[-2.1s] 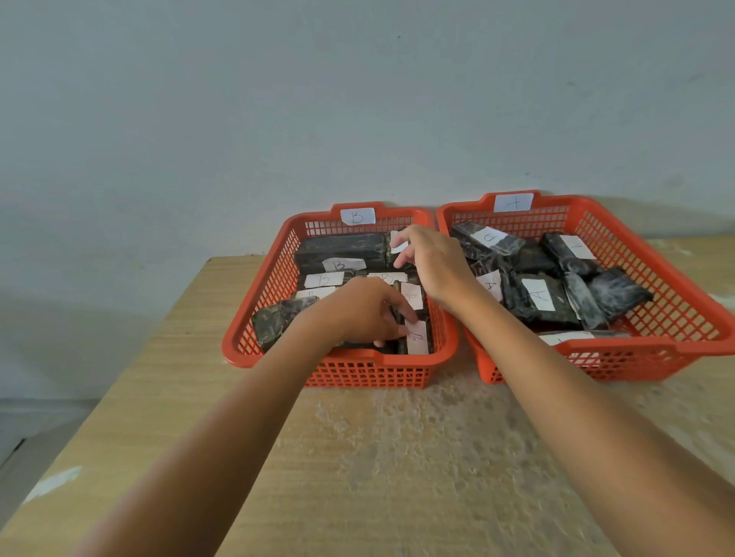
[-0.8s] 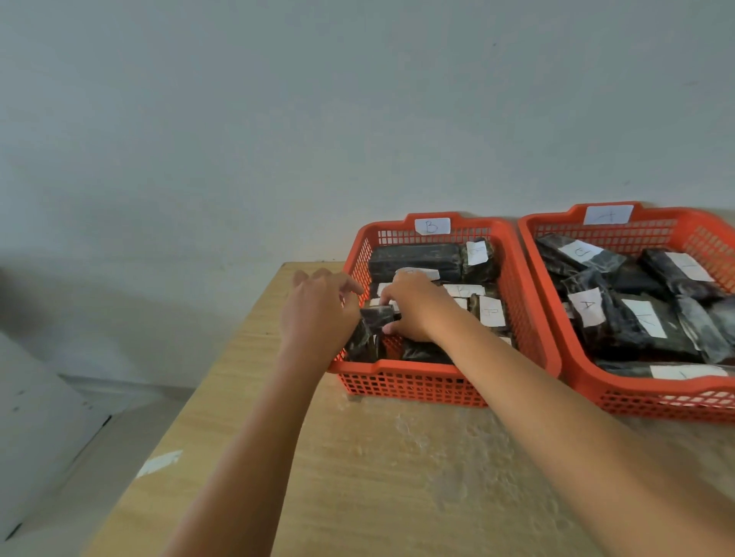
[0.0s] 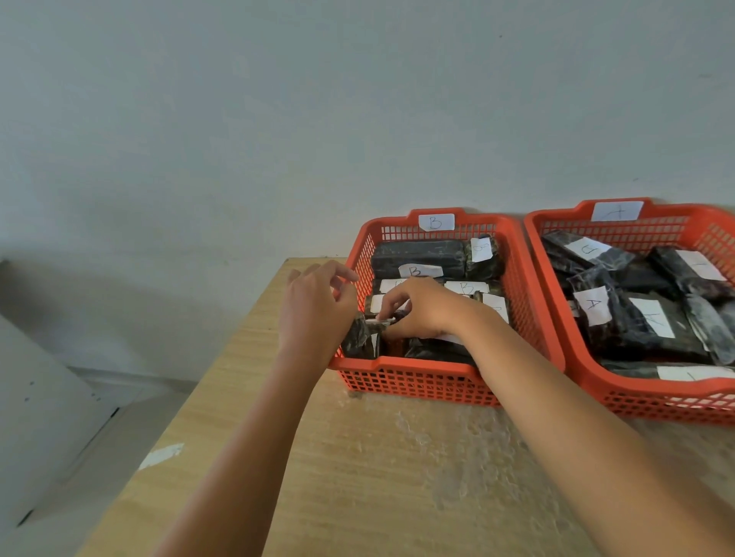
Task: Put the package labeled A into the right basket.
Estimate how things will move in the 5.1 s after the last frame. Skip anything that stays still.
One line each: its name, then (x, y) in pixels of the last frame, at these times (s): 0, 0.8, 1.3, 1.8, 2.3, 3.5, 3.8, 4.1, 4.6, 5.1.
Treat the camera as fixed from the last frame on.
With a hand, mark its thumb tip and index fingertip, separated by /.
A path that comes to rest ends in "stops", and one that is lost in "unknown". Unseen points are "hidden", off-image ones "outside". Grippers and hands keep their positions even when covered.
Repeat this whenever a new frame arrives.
small black package labeled B: (385, 323) (386, 329) (380, 344) (371, 345) stops
small dark wrapped package labeled B: (358, 338) (358, 338) (358, 319) (359, 256) (353, 262) (395, 284) (378, 305) (374, 347) (366, 345) hidden
left hand: (340, 283)/(353, 277) (360, 282)/(355, 302) (355, 296)/(348, 290) (340, 259)/(331, 242) (324, 263)/(323, 244) (386, 349)/(385, 319) (349, 299)/(350, 292) (345, 279)/(353, 281) (357, 289)/(361, 290) (363, 288)/(373, 292)
right hand: (382, 335)/(377, 326) (376, 365)/(365, 330) (381, 364)/(363, 328) (358, 337)/(374, 321) (370, 300)/(373, 233) (395, 264)/(403, 274) (376, 287)/(393, 300) (364, 334)/(373, 334) (375, 367)/(374, 347) (373, 368)/(369, 369)

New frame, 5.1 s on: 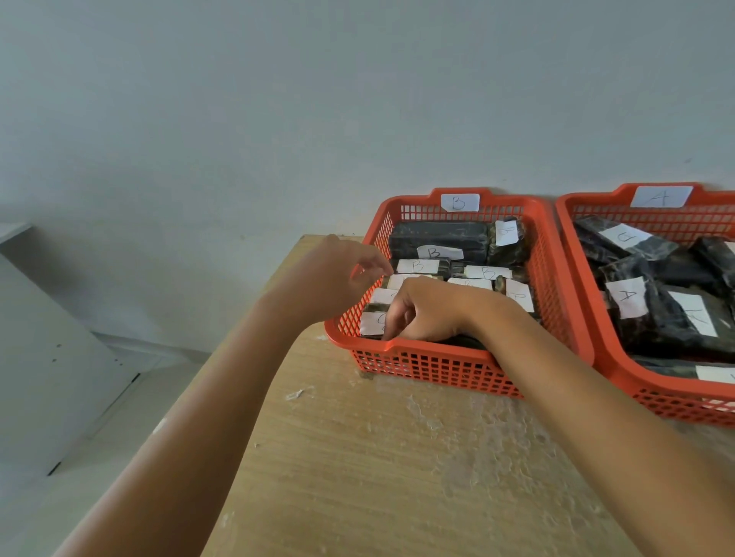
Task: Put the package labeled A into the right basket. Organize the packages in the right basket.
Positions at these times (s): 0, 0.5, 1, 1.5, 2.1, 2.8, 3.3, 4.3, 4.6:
black rectangular package with rounded letter A: (625, 239) (625, 239) (625, 239) (625, 239) (643, 242) (703, 184) (706, 204) outside hidden
left hand: (380, 267)/(390, 272) (390, 314)/(392, 300) (482, 274)/(497, 251) (706, 332)/(713, 301) (602, 234)/(659, 207) (682, 206)/(674, 158) (655, 222)/(691, 190) (710, 217)/(712, 215) outside
right hand: (387, 349)/(382, 350) (460, 278)/(439, 273) (578, 275)/(552, 256) outside (715, 260)/(688, 242) outside (730, 283)/outside outside outside

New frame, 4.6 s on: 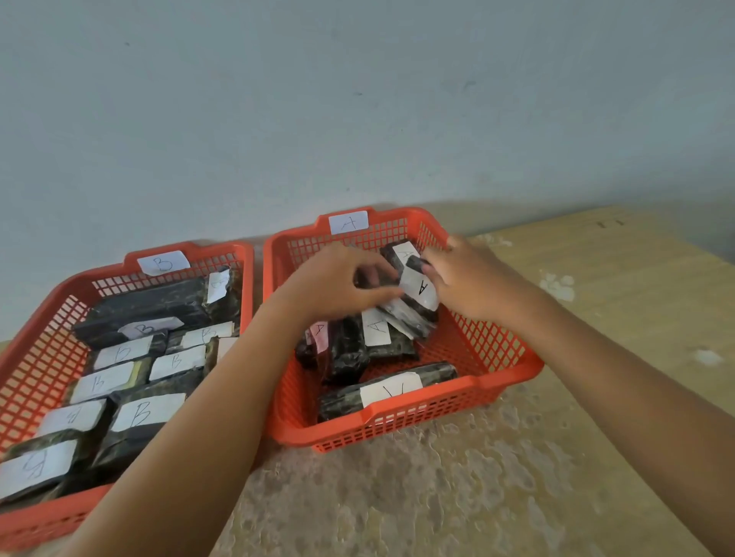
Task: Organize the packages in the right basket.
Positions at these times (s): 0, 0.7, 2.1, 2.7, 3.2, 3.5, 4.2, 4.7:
small black package labeled A: (420, 286) (427, 292) (431, 313) (431, 313) (418, 316) stops
thin black package labeled A: (405, 317) (422, 323) (407, 324) (383, 236) (369, 228) (371, 232) (424, 294) (437, 344)
long black package labeled A: (389, 389) (389, 389) (389, 389) (389, 389) (400, 366) (437, 373) (431, 379) (431, 379)
left hand: (403, 292)/(397, 277) (397, 309)/(395, 310) (407, 339)/(416, 308) (367, 217)/(359, 245) (355, 209)/(352, 237) (359, 212)/(353, 241) (408, 279)/(408, 291) (375, 258)/(381, 258)
right hand: (423, 264)/(433, 272) (429, 276)/(446, 275) (443, 340)/(437, 304) (429, 322)/(435, 285) (408, 344)/(404, 349) (444, 364)/(443, 354) (425, 317)/(415, 290) (443, 358)/(430, 334)

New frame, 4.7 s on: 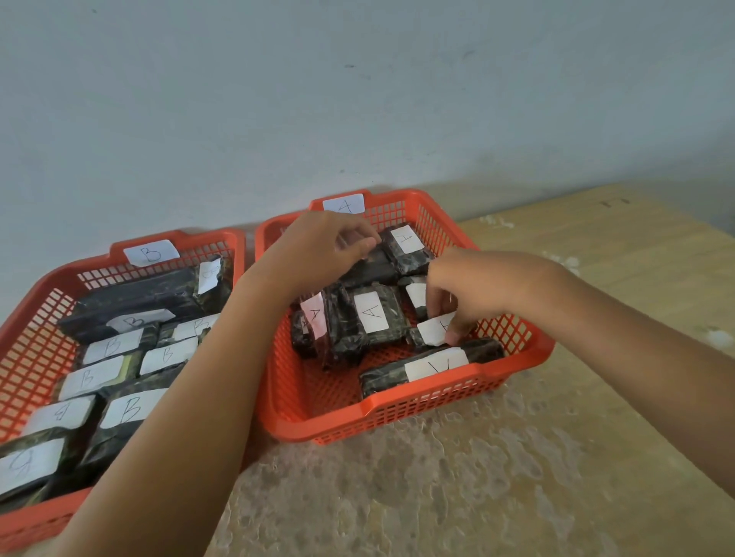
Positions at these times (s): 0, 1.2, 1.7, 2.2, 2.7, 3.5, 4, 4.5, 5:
bulky black package labeled A: (330, 324) (297, 264) (288, 281) (309, 340) (313, 365) stops
left hand: (371, 241)/(378, 242) (320, 225)/(318, 212) (315, 239)/(315, 237) (333, 312)/(340, 281) (331, 334)/(315, 313) (380, 313)/(376, 274) (376, 333)/(385, 282) (330, 254)/(326, 222) (338, 263)/(331, 226)
right hand: (445, 345)/(431, 320) (354, 299)/(352, 292) (321, 330)/(340, 317) (323, 336)/(335, 316) (337, 333)/(328, 314) (388, 290)/(388, 281) (420, 342)/(414, 326) (425, 350)/(414, 329) (417, 358)/(406, 335)

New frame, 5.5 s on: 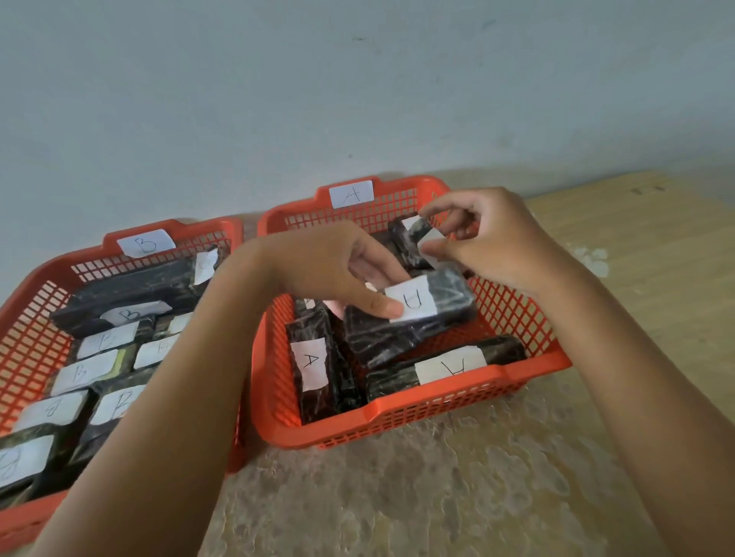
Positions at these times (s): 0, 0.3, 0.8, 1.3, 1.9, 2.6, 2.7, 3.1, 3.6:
black rectangular package with rounded letter A: (411, 308) (421, 317) (440, 317) (440, 317) (447, 320) (439, 328) stops
thin black package labeled A: (432, 245) (439, 252) (439, 252) (433, 253) (432, 253) (427, 258) (425, 258) (388, 257) (346, 317)
left hand: (399, 312)/(411, 295) (423, 320)/(426, 302) (415, 290)/(417, 279) (374, 342)/(398, 279) (415, 359)/(421, 305) (367, 328)/(406, 289) (367, 327)/(406, 289) (397, 248)/(389, 227) (352, 298)/(341, 283)
right hand: (422, 249)/(419, 215) (420, 251)/(415, 221) (419, 248)/(414, 219) (416, 250)/(410, 225) (415, 249)/(415, 221) (411, 254)/(408, 224) (411, 251)/(410, 223) (389, 235)/(400, 219) (379, 314)/(374, 325)

